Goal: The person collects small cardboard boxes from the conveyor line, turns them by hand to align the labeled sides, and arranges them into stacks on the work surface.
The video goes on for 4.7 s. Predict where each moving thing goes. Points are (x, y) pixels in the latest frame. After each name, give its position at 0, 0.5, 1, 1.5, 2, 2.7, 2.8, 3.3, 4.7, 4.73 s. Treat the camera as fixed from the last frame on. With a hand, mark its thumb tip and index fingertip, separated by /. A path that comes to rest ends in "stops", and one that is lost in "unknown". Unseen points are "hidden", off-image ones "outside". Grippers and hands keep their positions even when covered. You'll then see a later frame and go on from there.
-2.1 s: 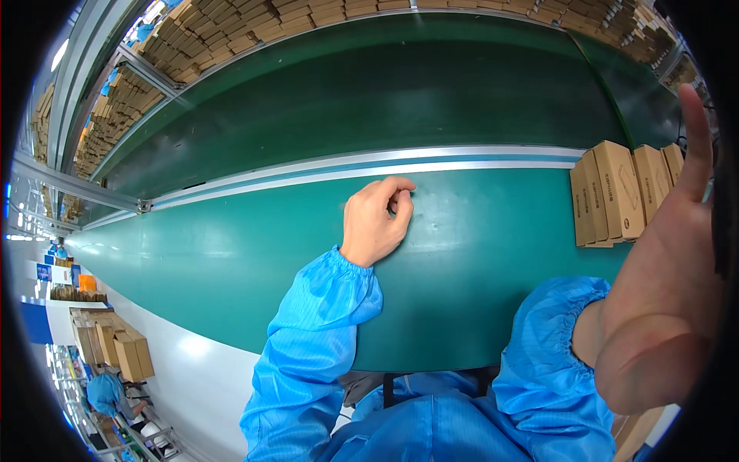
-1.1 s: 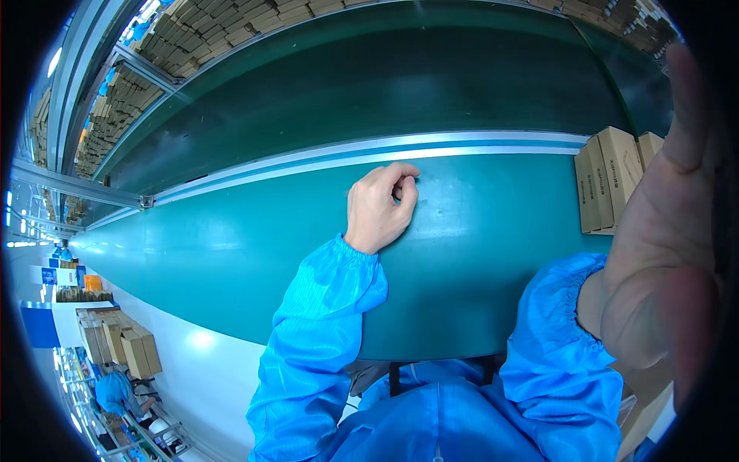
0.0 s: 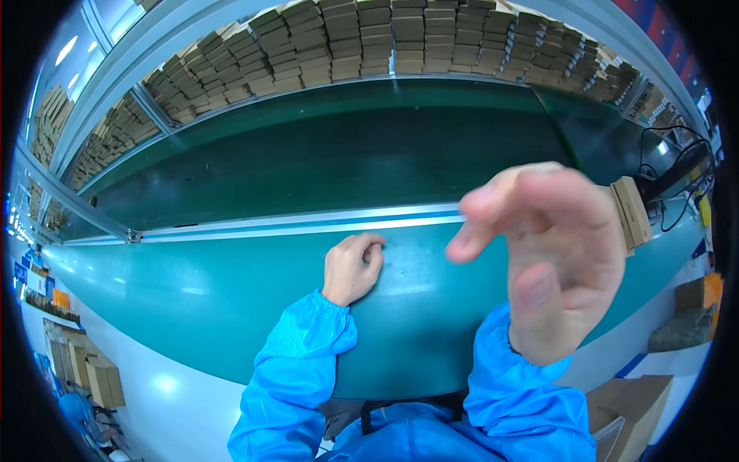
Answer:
left hand: (382, 246)/(385, 241) (382, 250)/(385, 246) (392, 254)/(394, 249) (393, 244)/(394, 237) (385, 254)/(389, 250) (384, 246)/(387, 241) (385, 246)/(388, 241) (379, 261)/(382, 255) (395, 241)/(398, 234) (397, 240)/(399, 233)
right hand: (559, 309)/(531, 127) (629, 292)/(536, 152) (587, 304)/(545, 218) (587, 285)/(553, 205) (592, 302)/(566, 221) (439, 422)/(384, 349) (419, 436)/(362, 377) (577, 193)/(447, 207) unknown

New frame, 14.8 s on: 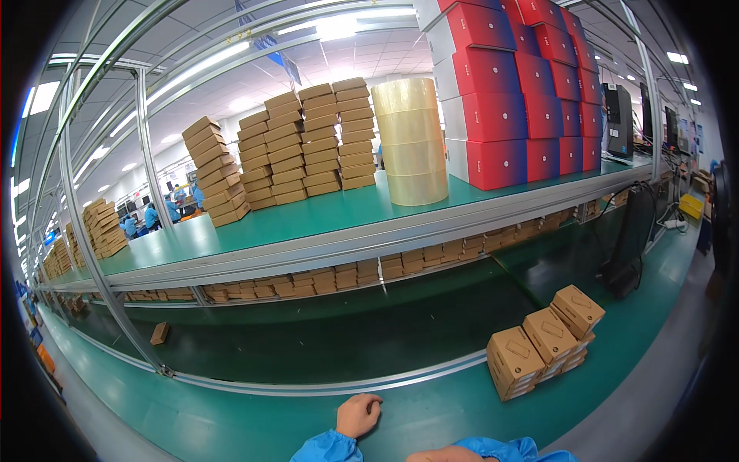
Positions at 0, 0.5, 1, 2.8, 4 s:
left hand: (381, 402)/(384, 400) (382, 403)/(383, 400) (382, 403)/(383, 400) outside outside
right hand: outside outside outside (475, 455)/(498, 433) (465, 461)/(488, 440)

